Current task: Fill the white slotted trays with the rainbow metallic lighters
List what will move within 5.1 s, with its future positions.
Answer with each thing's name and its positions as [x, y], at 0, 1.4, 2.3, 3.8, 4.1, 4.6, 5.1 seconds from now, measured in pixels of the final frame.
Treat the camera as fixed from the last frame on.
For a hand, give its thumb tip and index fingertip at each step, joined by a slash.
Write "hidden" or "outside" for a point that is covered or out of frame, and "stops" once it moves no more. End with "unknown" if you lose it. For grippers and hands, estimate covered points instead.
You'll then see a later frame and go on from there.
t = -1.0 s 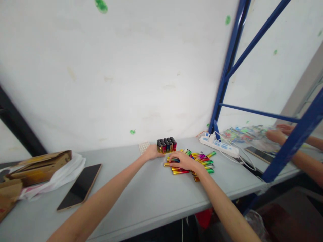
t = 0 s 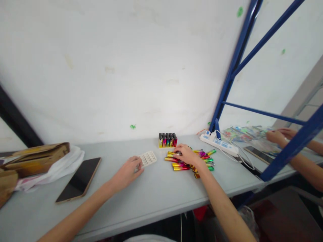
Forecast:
white slotted tray: [147, 159] [157, 159] [159, 158] [157, 162] [155, 162] [154, 165] [154, 162]
gold metallic lighter: hidden [168, 156] [164, 150] [157, 152] [150, 152] [153, 156] [146, 152]
left hand: [143, 167]/[140, 169] [155, 167]/[152, 156] [160, 168]/[155, 157] [160, 174]/[157, 159] [159, 172]/[157, 157] [159, 175]/[157, 160] [154, 168]/[152, 157]
right hand: [173, 155]/[173, 153] [172, 160]/[175, 155] [174, 142]/[172, 150] [162, 151]/[167, 157] [162, 151]/[163, 156] [157, 157]/[158, 158] [184, 144]/[183, 144]

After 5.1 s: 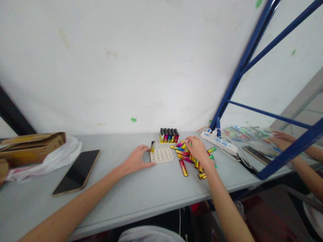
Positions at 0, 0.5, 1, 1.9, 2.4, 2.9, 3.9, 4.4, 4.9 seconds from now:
magenta-gold metallic lighter: hidden [193, 148] [188, 144] [176, 147] [176, 147] [168, 150] [159, 153] stops
left hand: [156, 163]/[153, 152] [156, 163]/[154, 153] [156, 164]/[154, 153] [160, 169]/[158, 156] stops
right hand: [186, 141]/[185, 141] [189, 150]/[193, 147] [184, 137]/[183, 138] [171, 144]/[174, 153] [170, 144]/[172, 153] [161, 150]/[164, 152] [157, 157]/[161, 155] [181, 153]/[182, 153] [179, 147]/[177, 149]

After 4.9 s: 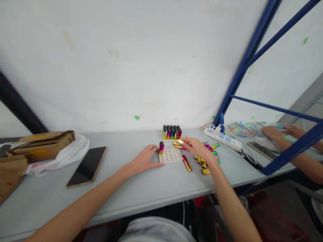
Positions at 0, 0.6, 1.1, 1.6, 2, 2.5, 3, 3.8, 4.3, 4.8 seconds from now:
magenta-gold metallic lighter: [182, 143] [178, 142] [180, 141] [178, 142] [176, 142] [165, 150] [162, 152] stops
red-gold metallic lighter: [187, 163] [187, 163] [187, 163] [187, 163] [187, 163] hidden hidden [187, 164] [184, 143] [177, 142]
right hand: [182, 143]/[180, 145] [178, 135]/[176, 140] [179, 131]/[180, 145] [176, 135]/[178, 147] [174, 134]/[173, 144] [164, 145]/[167, 144] [162, 151]/[161, 148] [185, 162]/[186, 155] [180, 142]/[180, 143] [171, 137]/[176, 146]

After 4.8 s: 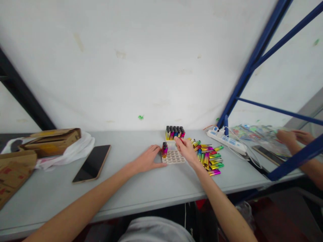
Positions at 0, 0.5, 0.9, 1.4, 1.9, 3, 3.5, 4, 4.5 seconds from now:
red-gold metallic lighter: [181, 143] [180, 143] [178, 144] [170, 152] [166, 155] stops
green-gold metallic lighter: hidden hidden hidden hidden hidden [194, 145] [192, 145] [190, 137] [183, 135]
right hand: [175, 137]/[180, 147] [174, 140]/[178, 150] [173, 141]/[176, 148] [167, 148]/[173, 154] [166, 154]/[168, 157] [189, 148]/[189, 144] [194, 140]/[190, 141] [193, 133]/[193, 134] [187, 132]/[189, 138]

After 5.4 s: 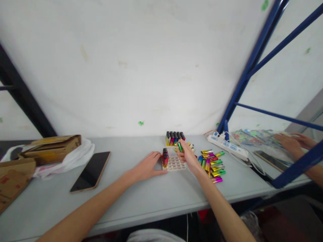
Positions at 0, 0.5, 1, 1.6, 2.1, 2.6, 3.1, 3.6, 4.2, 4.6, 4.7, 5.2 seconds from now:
green-gold metallic lighter: [180, 147] [179, 148] [177, 149] [164, 164] stops
pink-gold metallic lighter: hidden hidden hidden hidden hidden [192, 150] [190, 141] [184, 142] [180, 148] [180, 148] [180, 147] [173, 157]

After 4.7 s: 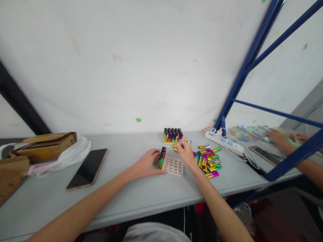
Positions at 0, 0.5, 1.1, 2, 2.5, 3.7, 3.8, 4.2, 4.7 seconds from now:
pink-gold metallic lighter: [178, 145] [170, 154] stops
red-gold metallic lighter: hidden hidden hidden [179, 150] hidden [180, 146] [180, 146] [178, 144] [172, 157]
right hand: [174, 141]/[179, 149] [168, 149]/[175, 156] [167, 156]/[170, 158] [178, 153]/[179, 152] unknown

